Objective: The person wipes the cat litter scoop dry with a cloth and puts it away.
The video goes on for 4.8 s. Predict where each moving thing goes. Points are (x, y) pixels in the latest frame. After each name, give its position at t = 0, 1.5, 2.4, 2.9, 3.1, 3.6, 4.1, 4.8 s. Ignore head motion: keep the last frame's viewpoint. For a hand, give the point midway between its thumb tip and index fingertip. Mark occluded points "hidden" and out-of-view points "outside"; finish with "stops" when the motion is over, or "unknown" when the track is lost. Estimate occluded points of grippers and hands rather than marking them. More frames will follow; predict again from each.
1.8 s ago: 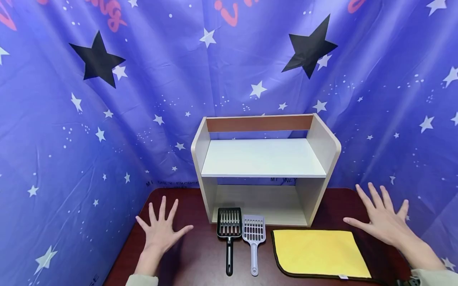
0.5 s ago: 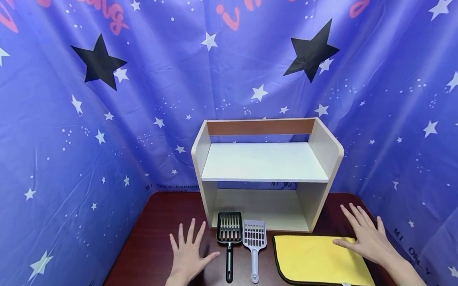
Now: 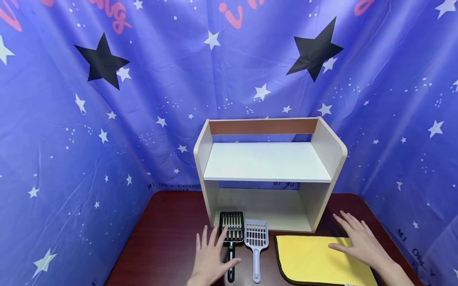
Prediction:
left hand: (237, 244) (258, 256) (257, 266) (258, 266) (259, 267) (257, 265) (255, 265) (251, 265)
right hand: (336, 231) (332, 234) (330, 235) (332, 239) (331, 239) (329, 241) stops

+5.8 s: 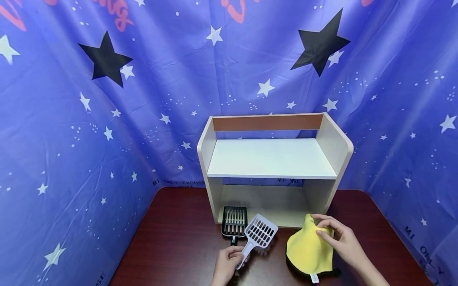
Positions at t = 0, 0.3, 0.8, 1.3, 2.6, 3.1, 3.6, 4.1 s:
light purple litter scoop: (255, 238) (254, 236) (252, 234) (250, 227) (255, 223) (261, 228) (264, 232) (265, 232)
yellow cloth with black trim: (311, 249) (300, 252) (300, 245) (306, 247) (287, 235) (286, 235) (284, 237) (280, 236)
left hand: (248, 256) (246, 253) (241, 246) (239, 240) (244, 236) (251, 240) (254, 241) (257, 242)
right hand: (322, 233) (314, 231) (309, 223) (309, 227) (289, 220) (287, 219) (284, 219) (284, 220)

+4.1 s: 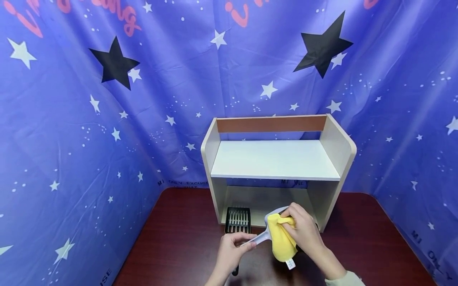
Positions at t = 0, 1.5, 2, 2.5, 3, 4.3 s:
right hand: (286, 221) (291, 220) stops

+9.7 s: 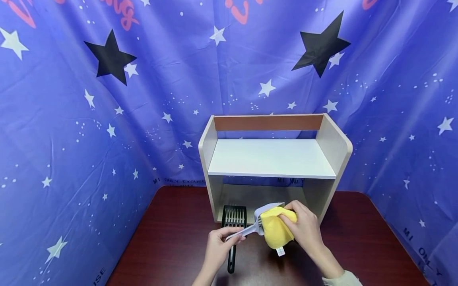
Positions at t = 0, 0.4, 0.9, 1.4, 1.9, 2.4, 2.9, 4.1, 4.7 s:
yellow cloth with black trim: (277, 226) (276, 229) (278, 229) (284, 227) (290, 225) (298, 223) (302, 216) (283, 217) (273, 220)
left hand: (246, 233) (250, 235) (250, 236) (247, 236) (245, 236) (237, 234) (235, 236) (240, 234) (238, 231)
right hand: (286, 215) (284, 217) (288, 216) (295, 215) (302, 214) (310, 209) (309, 203) (284, 208) (276, 217)

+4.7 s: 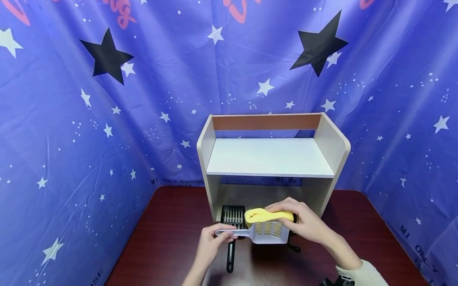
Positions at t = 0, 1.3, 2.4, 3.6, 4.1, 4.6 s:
light purple litter scoop: (256, 233) (252, 228) (256, 233) (254, 230) (250, 226) (246, 223)
left hand: (237, 231) (231, 227) (236, 231) (233, 227) (230, 226) (226, 223)
right hand: (275, 217) (289, 216) (282, 209) (282, 218) (286, 217) (290, 216)

